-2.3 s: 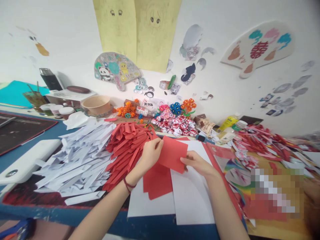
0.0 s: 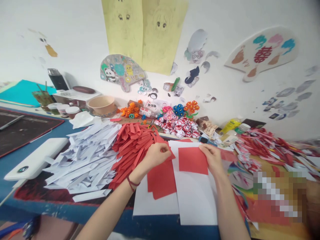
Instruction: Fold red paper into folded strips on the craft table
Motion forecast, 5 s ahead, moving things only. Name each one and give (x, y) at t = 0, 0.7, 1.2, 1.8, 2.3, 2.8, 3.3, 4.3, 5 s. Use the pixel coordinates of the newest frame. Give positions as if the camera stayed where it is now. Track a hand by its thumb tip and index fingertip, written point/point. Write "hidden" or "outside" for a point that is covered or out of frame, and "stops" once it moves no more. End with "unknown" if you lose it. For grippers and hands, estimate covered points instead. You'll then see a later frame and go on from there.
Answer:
red paper sheet: (193, 160) (176, 169) (181, 177) (179, 176) (172, 167) (171, 150) (179, 162) (180, 161) (184, 163)
left hand: (168, 153)/(168, 155) (174, 153)/(167, 157) (181, 155)/(173, 161) (180, 155)/(171, 161) (174, 147)/(164, 153) (163, 135)/(160, 143) (175, 145)/(169, 152) (171, 145)/(166, 152) (174, 148)/(168, 155)
right hand: (198, 147)/(197, 151) (183, 154)/(179, 156) (183, 158)/(183, 163) (187, 162)/(188, 165) (187, 161)/(187, 166) (188, 154)/(185, 161) (196, 171)/(181, 164) (186, 154)/(184, 146) (188, 153)/(185, 148)

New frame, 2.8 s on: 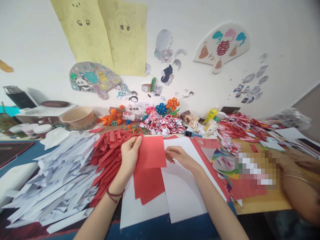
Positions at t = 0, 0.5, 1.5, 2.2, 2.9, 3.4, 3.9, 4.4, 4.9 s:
red paper sheet: (151, 152) (160, 162) (162, 160) (166, 162) (167, 162) (172, 179) (162, 167) (163, 170) (163, 172)
left hand: (140, 138)/(139, 146) (155, 145)/(151, 154) (152, 146)/(148, 155) (155, 148)/(151, 157) (156, 149)/(154, 142) (161, 159)/(165, 155) (153, 153)/(155, 155) (157, 154)/(159, 156) (158, 156)/(161, 157)
right hand: (168, 152)/(167, 159) (175, 168)/(164, 163) (167, 152)/(165, 144) (169, 151)/(166, 147) (166, 151)/(164, 153) (164, 161)/(166, 162) (165, 151)/(163, 153) (164, 153)/(162, 156) (163, 155)/(161, 158)

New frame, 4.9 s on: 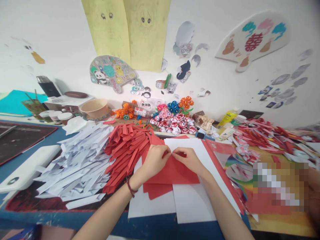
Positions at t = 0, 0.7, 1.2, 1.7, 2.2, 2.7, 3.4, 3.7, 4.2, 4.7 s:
red paper sheet: (173, 171) (174, 170) (174, 170) (174, 168) (174, 170) (175, 169) (175, 169) (175, 169) (176, 168) (174, 164)
left hand: (168, 154)/(171, 156) (170, 153)/(172, 155) (171, 152)/(173, 155) (169, 151)/(171, 152) (166, 152)/(168, 154) (167, 151)/(168, 154) (167, 151)/(169, 154) (167, 151)/(169, 154) (169, 151)/(168, 152) (162, 150)/(158, 150)
right hand: (174, 154)/(172, 156) (175, 153)/(173, 155) (175, 153)/(174, 155) (177, 151)/(174, 153) (177, 153)/(176, 156) (177, 152)/(177, 155) (178, 152)/(177, 155) (178, 152)/(177, 155) (179, 151)/(178, 155) (182, 151)/(181, 153)

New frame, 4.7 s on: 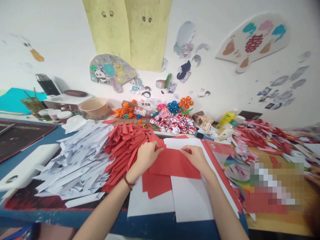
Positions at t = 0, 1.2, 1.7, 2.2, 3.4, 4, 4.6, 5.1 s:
red paper sheet: (174, 163) (170, 160) (168, 161) (168, 162) (170, 154) (173, 152) (174, 150) (175, 142)
left hand: (162, 149)/(157, 149) (158, 148)/(156, 148) (157, 151)/(154, 151) (156, 152)/(154, 153) (159, 145)/(160, 146) (156, 145)/(155, 145) (155, 144)/(153, 147) (154, 136)/(154, 139)
right hand: (181, 150)/(180, 152) (177, 149)/(178, 151) (177, 149)/(178, 152) (177, 149)/(178, 152) (180, 146)/(179, 144) (185, 144)/(183, 145) (187, 144)/(184, 143) (192, 143)/(187, 141)

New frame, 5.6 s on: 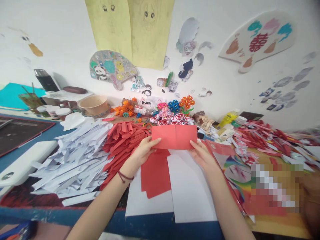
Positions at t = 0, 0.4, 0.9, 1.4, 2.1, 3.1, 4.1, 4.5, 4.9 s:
red paper sheet: (174, 137) (174, 141) (172, 141) (171, 141) (171, 141) (170, 142) (170, 146) (173, 145) (174, 145)
left hand: (161, 139)/(162, 137) (162, 141)/(161, 142) (157, 143)/(156, 145) (157, 143)/(154, 146) (157, 142)/(153, 147) (162, 142)/(157, 147) (162, 143)/(163, 145) (165, 150)/(171, 140) (175, 155)/(174, 140)
right hand: (191, 142)/(188, 138) (185, 145)/(184, 146) (182, 144)/(184, 147) (182, 144)/(184, 148) (182, 144)/(184, 148) (181, 146)/(176, 151) (178, 147)/(175, 152) (180, 146)/(173, 147) (178, 148)/(173, 145)

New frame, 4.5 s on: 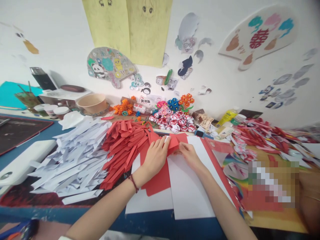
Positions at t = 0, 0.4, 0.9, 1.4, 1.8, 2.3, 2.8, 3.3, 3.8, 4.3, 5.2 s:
red paper sheet: (173, 143) (174, 144) (173, 148) (172, 148) (171, 150) (170, 151) (171, 151) (171, 152) (173, 154) stops
left hand: (165, 149)/(171, 138) (174, 153)/(173, 138) (170, 147)/(171, 148) (169, 145)/(169, 146) (170, 145)/(170, 146) (169, 145)/(170, 147) (170, 146)/(169, 147) (170, 146)/(169, 148) (170, 145)/(170, 149) (167, 144)/(166, 150) (169, 144)/(164, 154)
right hand: (180, 144)/(172, 145) (178, 146)/(172, 143) (180, 146)/(176, 145) (179, 146)/(178, 151) (177, 148)/(178, 155) (177, 148)/(177, 155) (178, 148)/(177, 155) (178, 148)/(178, 155) (178, 149)/(180, 157) stops

